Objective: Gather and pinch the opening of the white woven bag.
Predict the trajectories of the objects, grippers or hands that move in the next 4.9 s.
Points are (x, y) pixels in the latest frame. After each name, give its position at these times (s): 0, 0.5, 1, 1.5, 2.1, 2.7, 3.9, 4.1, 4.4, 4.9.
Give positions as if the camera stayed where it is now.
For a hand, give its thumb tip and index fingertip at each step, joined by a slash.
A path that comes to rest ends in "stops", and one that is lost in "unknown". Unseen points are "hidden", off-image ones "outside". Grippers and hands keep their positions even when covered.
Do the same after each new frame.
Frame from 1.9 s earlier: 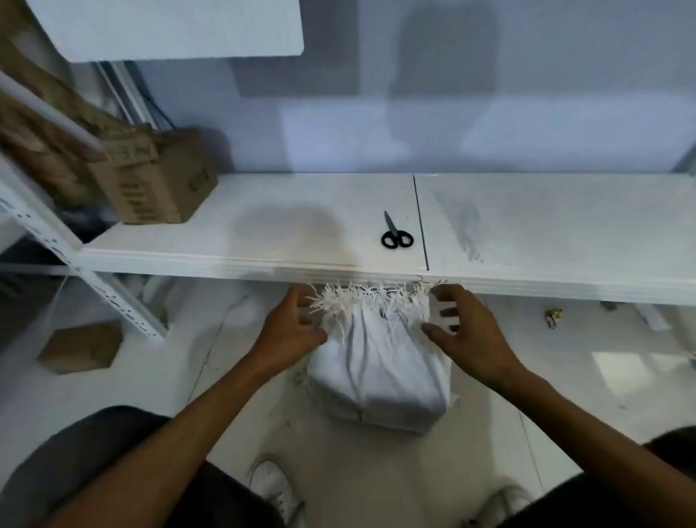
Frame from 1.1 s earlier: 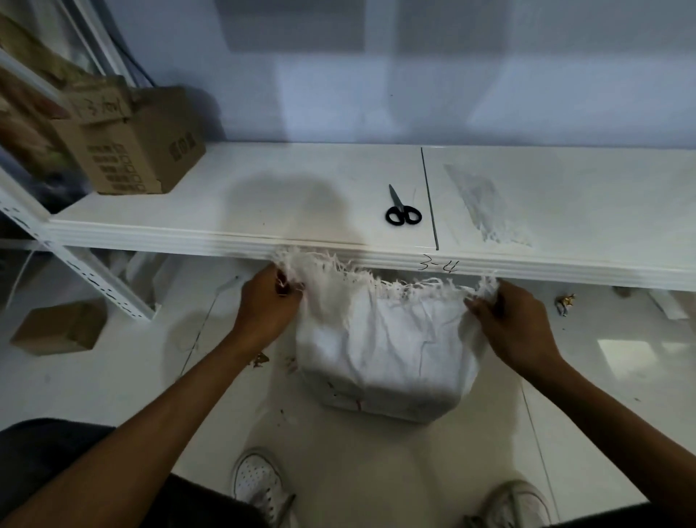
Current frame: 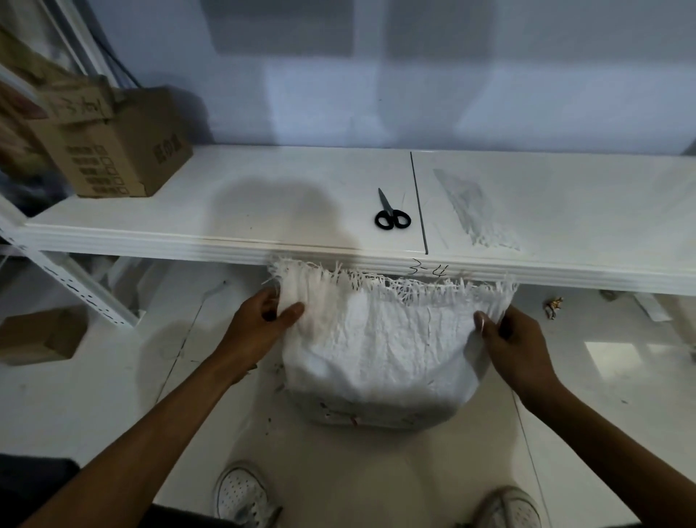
white woven bag: (386, 351) (379, 350) (380, 357) (375, 358) (379, 362) (379, 361) (386, 377) (390, 380) (389, 387) (372, 385)
left hand: (302, 305)/(295, 296) (301, 291)/(294, 312) (322, 298)/(312, 294) (335, 305)/(317, 306) (346, 307)/(346, 321) (361, 300)/(354, 289) (395, 300)/(398, 297) (400, 301)/(404, 302) (418, 330)/(418, 316) (394, 296)/(392, 298)
right hand: (479, 311)/(475, 317) (471, 307)/(462, 311) (463, 300)/(449, 313) (431, 316)/(427, 317) (431, 321)/(429, 300) (393, 312)/(398, 300) (396, 300)/(382, 301) (421, 292)/(391, 295) (441, 290)/(391, 295) (385, 359)/(390, 326)

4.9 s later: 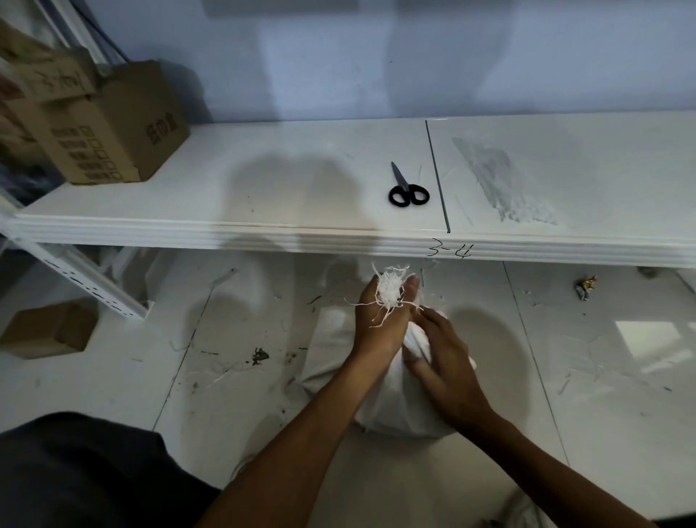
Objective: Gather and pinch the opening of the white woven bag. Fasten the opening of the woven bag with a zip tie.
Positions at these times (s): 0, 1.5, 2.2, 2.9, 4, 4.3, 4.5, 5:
white woven bag: (391, 381) (397, 374) (416, 372) (407, 369) (414, 373) (413, 378) (410, 379) (408, 383)
white zip tie: hidden hidden hidden hidden (534, 218) (567, 208) (566, 198) (481, 225)
left hand: (413, 282)/(412, 284) (426, 279)/(413, 298) (410, 272)/(409, 278) (399, 278)/(400, 282) (405, 274)/(408, 278) (405, 278)/(405, 281) (404, 276)/(405, 281) (405, 279)/(403, 289)
right hand: (405, 352)/(409, 314) (367, 376)/(412, 309) (497, 246)/(495, 254) (503, 203)/(506, 210) (568, 212)/(565, 218) (601, 221)/(595, 229) (607, 210)/(599, 216) (555, 209)/(535, 221)

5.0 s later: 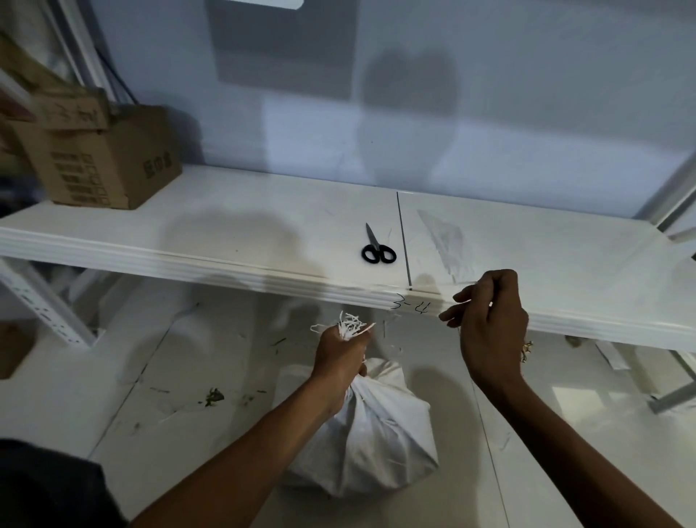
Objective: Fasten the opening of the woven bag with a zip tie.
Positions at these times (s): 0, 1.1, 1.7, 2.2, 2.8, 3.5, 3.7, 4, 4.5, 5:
white woven bag: (368, 425) (359, 426) (361, 424) (353, 441) stops
white zip tie: (437, 287) (377, 372) (370, 370) (359, 365) (356, 365) (362, 379) (367, 389) (376, 402) (368, 396) (362, 387)
left hand: (371, 327)/(369, 336) (377, 322)/(370, 336) (385, 329)/(374, 330) (284, 279)/(308, 309) (323, 350)/(326, 350) (338, 404)/(343, 403) (358, 420)/(360, 424) (375, 416)/(380, 411) (368, 390)/(370, 381) (357, 385)/(365, 381)
right hand: (492, 281)/(478, 289) (399, 375)/(388, 358) (392, 379)/(368, 371) (387, 378)/(366, 372) (388, 376)/(369, 371) (384, 378)/(383, 381) (388, 391)/(386, 392) (384, 384)/(379, 395) (378, 397)/(374, 396) (367, 404)/(365, 400)

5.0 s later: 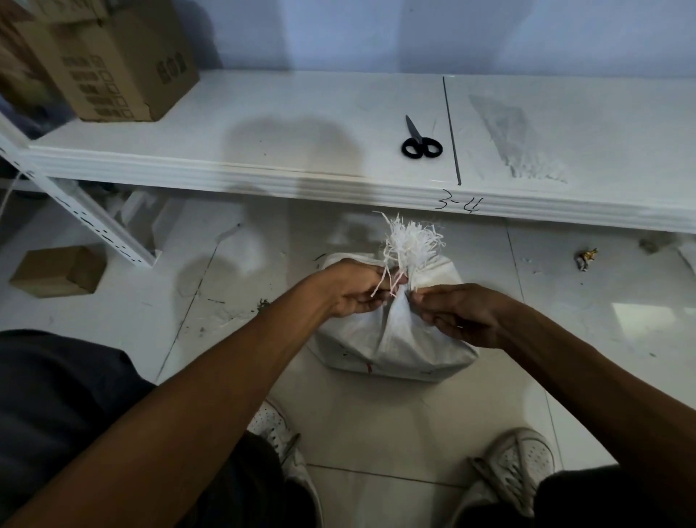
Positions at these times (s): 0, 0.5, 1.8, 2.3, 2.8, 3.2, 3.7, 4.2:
right hand: (410, 301)/(408, 298) (405, 296)/(406, 303) (400, 290)/(403, 293) (402, 288)/(402, 291) (401, 287)/(403, 291) (399, 283)/(402, 288) (400, 284)/(404, 286) (403, 284)/(413, 270)

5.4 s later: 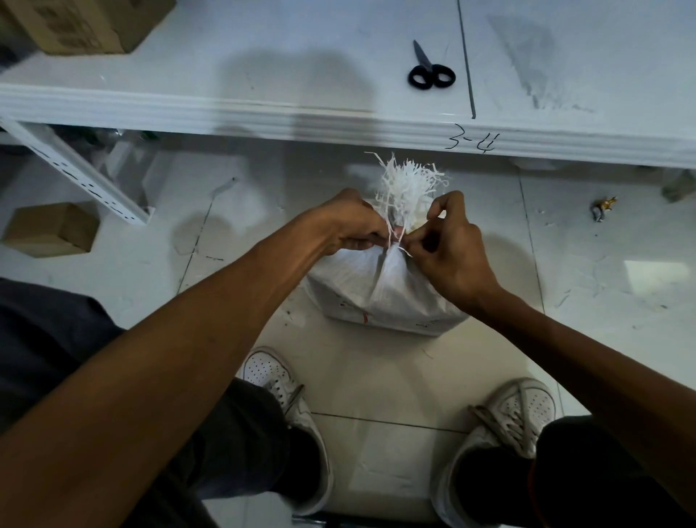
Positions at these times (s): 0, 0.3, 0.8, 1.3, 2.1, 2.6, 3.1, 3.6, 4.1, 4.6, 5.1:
white woven bag: (388, 279) (388, 279) (387, 276) (386, 275) (385, 276) (386, 274) (389, 272) (386, 268) (388, 262) (365, 251) (317, 251)
white zip tie: (399, 245) (396, 247) (400, 246) (394, 241) (393, 247) (395, 244) (398, 244) (396, 238) (403, 239) (395, 215) (382, 190)
left hand: (396, 239)/(389, 230) (393, 240)/(381, 226) (382, 241)/(380, 219) (383, 234)/(378, 223) (390, 241)/(372, 217) (388, 238)/(375, 220) (383, 241)/(377, 219) (380, 242)/(385, 220) (417, 222)/(407, 203) (387, 203)/(380, 194) (349, 171)/(337, 165)
right hand: (406, 239)/(431, 215) (405, 243)/(426, 224) (413, 254)/(429, 238) (397, 246)/(406, 260) (399, 252)/(412, 270) (399, 261)/(414, 278) (402, 271)/(417, 286) (394, 261)/(412, 279) (393, 270)/(416, 290) (420, 207)/(417, 244) (417, 172)/(412, 198)

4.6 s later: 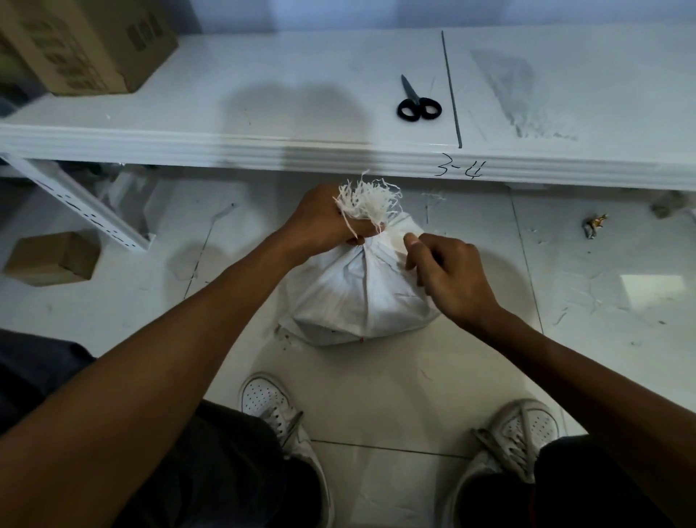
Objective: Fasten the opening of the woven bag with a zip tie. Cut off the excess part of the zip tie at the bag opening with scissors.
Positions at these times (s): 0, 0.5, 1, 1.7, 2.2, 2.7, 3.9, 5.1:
white woven bag: (359, 279) (314, 280) (331, 288) (328, 281) (328, 285) (331, 290) (374, 282) (372, 282)
white zip tie: (388, 242) (374, 218) (365, 222) (356, 233) (346, 249) (357, 231) (412, 110) (417, 144)
black-handled scissors: (416, 102) (416, 102) (416, 102) (411, 95) (399, 107) (392, 125) (520, 37) (419, 212)
left hand: (380, 231)/(373, 222) (342, 201)/(330, 196) (341, 225)/(335, 214) (337, 238)/(327, 214) (327, 257)/(321, 223) (333, 236)/(326, 219) (356, 119)/(339, 145) (391, 140)/(382, 158)
right hand: (412, 234)/(410, 269) (407, 202)/(404, 225) (412, 181)/(407, 190) (406, 97)/(420, 111) (395, 114)/(425, 118) (386, 146)/(407, 161) (483, 103)/(476, 110) (396, 215)/(453, 272)

